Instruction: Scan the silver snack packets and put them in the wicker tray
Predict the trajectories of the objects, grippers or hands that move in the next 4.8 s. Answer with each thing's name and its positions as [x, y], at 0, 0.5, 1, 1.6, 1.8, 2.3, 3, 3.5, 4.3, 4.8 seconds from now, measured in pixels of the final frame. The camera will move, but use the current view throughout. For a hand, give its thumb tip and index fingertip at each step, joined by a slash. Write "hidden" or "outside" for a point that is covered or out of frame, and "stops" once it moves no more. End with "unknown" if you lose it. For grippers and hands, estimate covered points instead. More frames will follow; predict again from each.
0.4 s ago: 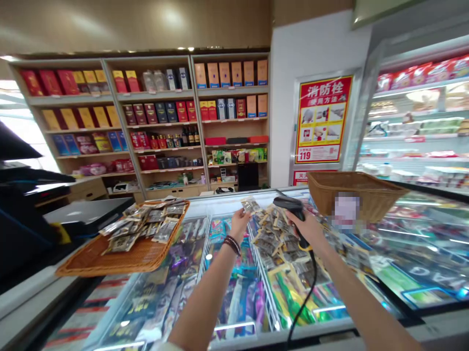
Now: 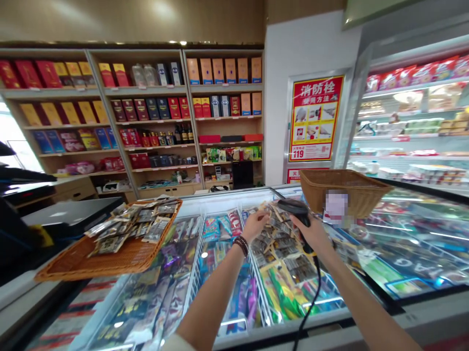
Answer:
black handheld barcode scanner: [295, 210] [220, 217] [207, 227] [204, 230] [209, 227] [205, 235] [204, 236] [224, 222] [285, 212] [225, 215]
silver snack packet: hidden hidden hidden [175, 214] [188, 225] [182, 229] [183, 228] [188, 227] hidden hidden
left hand: [268, 217]/[272, 216] [163, 228]/[168, 222] [156, 239]/[149, 234] [175, 223]/[174, 223] [191, 232]/[189, 233] [185, 235]/[184, 234] [184, 236]/[181, 235] [195, 233]/[194, 232] [265, 213]/[265, 221] [165, 224]/[170, 221]
right hand: [289, 215]/[296, 225] [215, 224]/[223, 231] [202, 236]/[208, 243] [201, 241]/[207, 246] [205, 237]/[211, 242] [202, 243]/[209, 251] [202, 245]/[208, 254] [220, 229]/[227, 235] [279, 218]/[285, 227] [219, 222]/[227, 229]

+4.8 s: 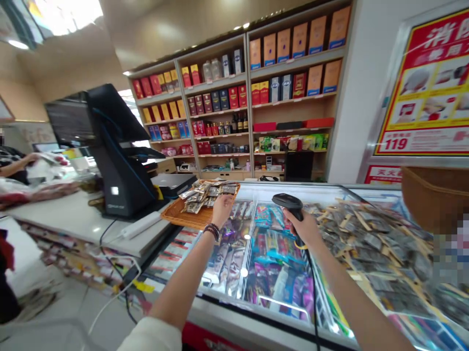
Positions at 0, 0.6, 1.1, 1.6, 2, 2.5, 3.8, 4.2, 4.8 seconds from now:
black handheld barcode scanner: [289, 203] [272, 210] [267, 212] [271, 211] [270, 213] [281, 213] [295, 211] [360, 209] [339, 210]
silver snack packet: hidden hidden hidden hidden [222, 201] [256, 211] [257, 211] [298, 200] hidden
left hand: [230, 200]/[234, 198] [204, 209]/[197, 195] [220, 210]/[214, 208] [216, 205]/[208, 202] [221, 203]/[220, 201] [260, 216]/[254, 213] [260, 217]/[254, 212] [300, 204]/[297, 203] [282, 215]/[289, 212]
right hand: [283, 209]/[289, 218] [267, 217]/[272, 227] [264, 220]/[269, 228] [267, 219]/[271, 225] [266, 221]/[271, 227] [276, 219]/[282, 231] [290, 217]/[296, 226] [350, 212]/[357, 224] [331, 215]/[338, 227]

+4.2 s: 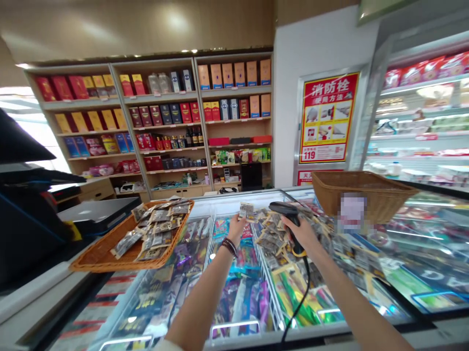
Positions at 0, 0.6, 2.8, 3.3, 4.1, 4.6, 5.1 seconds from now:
black handheld barcode scanner: [286, 212] [273, 215] [221, 230] [217, 236] [223, 231] [264, 217] [269, 218]
silver snack packet: hidden hidden [198, 225] [194, 227] [195, 229] [242, 210] hidden
left hand: [249, 214]/[246, 214] [233, 229]/[239, 224] [201, 230]/[198, 231] [194, 233]/[192, 228] [200, 232]/[199, 228] [240, 212]/[236, 209] [247, 221]/[250, 216]
right hand: [279, 216]/[286, 224] [268, 221]/[275, 229] [215, 237]/[222, 245] [213, 245]/[218, 251] [220, 239]/[226, 247] [260, 223]/[266, 231] [265, 225]/[271, 233]

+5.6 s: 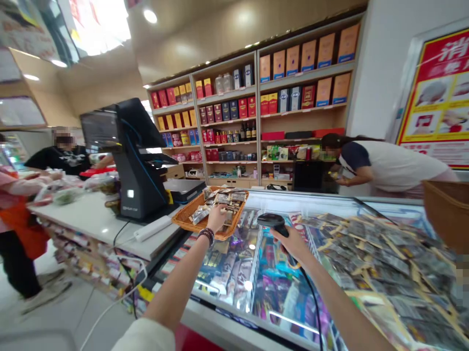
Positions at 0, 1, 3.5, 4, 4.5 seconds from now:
black handheld barcode scanner: [273, 222] [280, 225] [287, 229] [320, 224] [425, 234]
silver snack packet: hidden [231, 201] [267, 217] [273, 219] [364, 217]
left hand: [225, 213]/[227, 208] [235, 210]/[233, 209] [272, 229]/[267, 221] [277, 225]/[271, 221] [351, 227]/[351, 215]
right hand: [269, 230]/[276, 236] [276, 233]/[280, 242] [283, 237]/[288, 247] [313, 229]/[317, 240] [411, 237]/[416, 253]

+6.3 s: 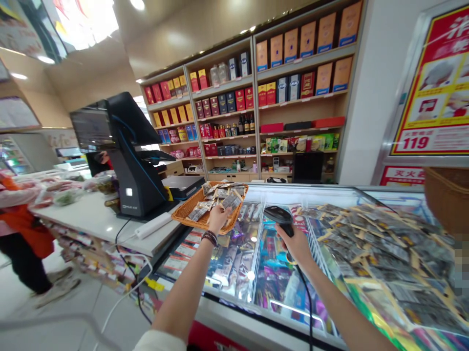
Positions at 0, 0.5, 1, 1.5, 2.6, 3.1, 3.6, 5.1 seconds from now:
black handheld barcode scanner: [280, 216] [287, 215] [278, 223] [278, 222] [396, 219] [291, 213] [267, 217] [278, 216]
silver snack packet: [231, 202] [260, 206] [254, 208] [252, 208] hidden hidden hidden hidden
silver snack packet: hidden [217, 221] [217, 221] [217, 221] [217, 221] [217, 221] [219, 221] [248, 212]
left hand: [232, 208]/[231, 209] [263, 213]/[258, 215] [259, 217]/[250, 212] [258, 216]/[249, 212] [340, 211]/[333, 198] [246, 213]/[250, 206] [221, 224]/[219, 217] [246, 212]/[253, 222]
right hand: [275, 225]/[280, 233] [281, 222]/[286, 233] [273, 230]/[279, 239] [274, 230]/[281, 240] [380, 224]/[386, 237] [285, 221]/[292, 230] [261, 224]/[268, 233] [272, 222]/[276, 233]

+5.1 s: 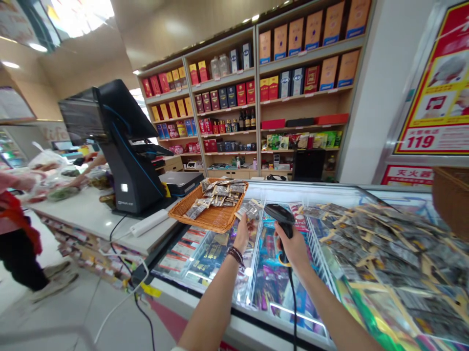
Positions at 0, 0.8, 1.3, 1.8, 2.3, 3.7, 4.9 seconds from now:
black handheld barcode scanner: [281, 215] [272, 218] [282, 215] [395, 218] [381, 227] [280, 214] [271, 222]
silver snack packet: [248, 211] [249, 209] [253, 209] [325, 199] hidden hidden hidden
silver snack packet: hidden hidden hidden hidden hidden [226, 192] [248, 208]
left hand: [246, 210]/[253, 220] [254, 217]/[251, 214] [256, 215]/[251, 213] [320, 202]/[315, 203] [323, 227]/[334, 229] [231, 197]/[227, 193] [251, 211]/[248, 207]
right hand: [274, 221]/[278, 233] [267, 226]/[273, 237] [276, 221]/[281, 232] [381, 223]/[384, 238] [368, 234]/[374, 248] [274, 220]/[278, 230] [270, 232]/[274, 242]

